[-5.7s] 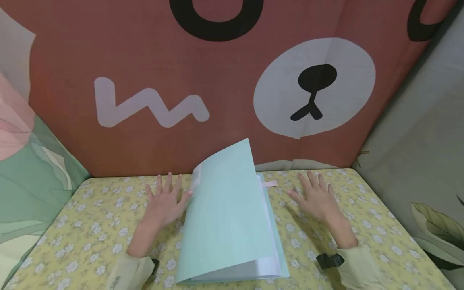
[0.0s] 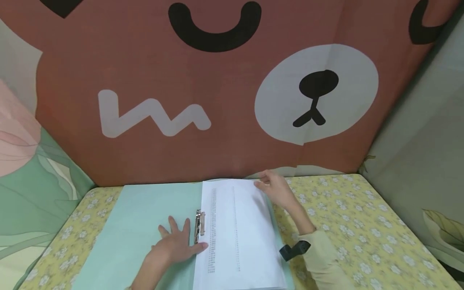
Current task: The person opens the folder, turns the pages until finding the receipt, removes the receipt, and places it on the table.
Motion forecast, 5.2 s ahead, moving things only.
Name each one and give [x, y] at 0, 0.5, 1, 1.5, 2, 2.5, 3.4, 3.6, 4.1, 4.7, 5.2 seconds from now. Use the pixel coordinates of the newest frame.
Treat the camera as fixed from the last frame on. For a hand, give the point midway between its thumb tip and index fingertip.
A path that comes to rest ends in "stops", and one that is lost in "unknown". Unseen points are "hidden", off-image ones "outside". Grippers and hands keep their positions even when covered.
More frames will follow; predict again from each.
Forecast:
right hand: [258, 180] [254, 183] [255, 180] [259, 182] [260, 189] [260, 191] [257, 187] [256, 184] [263, 177] [261, 180] [248, 184]

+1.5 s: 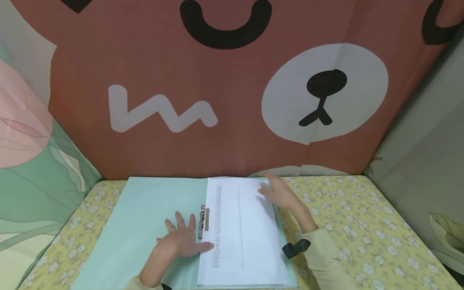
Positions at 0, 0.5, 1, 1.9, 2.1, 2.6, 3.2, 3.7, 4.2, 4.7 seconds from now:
white page with sideways text: [242, 230] [242, 230] [242, 230] [241, 230] [241, 229] [241, 229] [241, 229] [239, 229] [230, 230] [221, 230]
right hand: [263, 180] [264, 187] [264, 189] [261, 185] [260, 182] [268, 176] [266, 179] [252, 182] [236, 190] [217, 189]

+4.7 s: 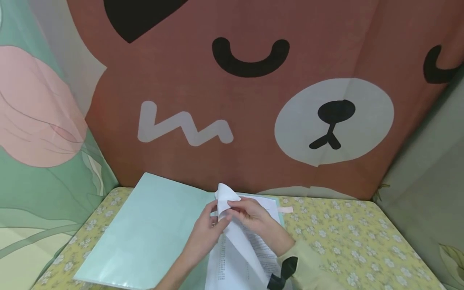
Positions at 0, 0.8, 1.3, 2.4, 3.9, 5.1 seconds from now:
white page with sideways text: [233, 240] [216, 237] [193, 235] [185, 238] stops
left hand: [227, 208] [200, 207] [178, 207] [169, 230] [201, 232] [193, 238]
right hand: [229, 201] [248, 192] [256, 188] [263, 184] [282, 182] [274, 200]

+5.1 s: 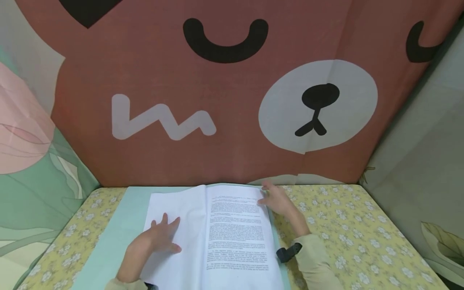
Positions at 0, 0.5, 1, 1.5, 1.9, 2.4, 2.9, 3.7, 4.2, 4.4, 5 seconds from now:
left hand: [181, 236] [180, 242] [179, 240] [181, 240] [181, 240] [181, 241] [185, 228] [200, 252] [195, 245] [193, 243] [209, 226]
right hand: [262, 192] [260, 196] [259, 198] [258, 198] [257, 199] [257, 193] [263, 183] [260, 185] [261, 185] [262, 185] [256, 182]

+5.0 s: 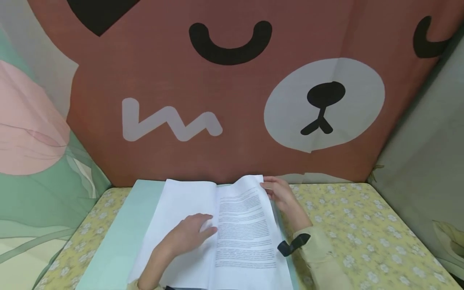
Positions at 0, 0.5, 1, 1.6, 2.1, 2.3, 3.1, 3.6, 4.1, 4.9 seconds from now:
white page with dense paragraphs: [246, 231] [245, 229] [236, 231] [212, 230] [206, 230] [203, 232] [185, 232] [181, 235] stops
left hand: [216, 224] [213, 206] [212, 201] [204, 194] [197, 198] [194, 201] [168, 210] [164, 214] [170, 225] [193, 229]
right hand: [263, 181] [254, 174] [234, 169] [216, 167] [208, 169] [212, 173] [261, 181] [271, 184] [273, 190] [269, 192]

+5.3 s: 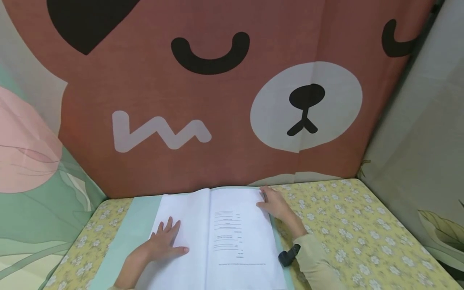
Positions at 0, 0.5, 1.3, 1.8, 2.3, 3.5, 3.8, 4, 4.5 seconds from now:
white page with sparse form text: [241, 238] [241, 238] [242, 238] [242, 238] [242, 237] [240, 233] [241, 231] stops
left hand: [186, 236] [182, 240] [184, 246] [203, 237] stops
right hand: [261, 196] [261, 197] [260, 199] [259, 199] [261, 191] [257, 175] [253, 173] [253, 171] [253, 169]

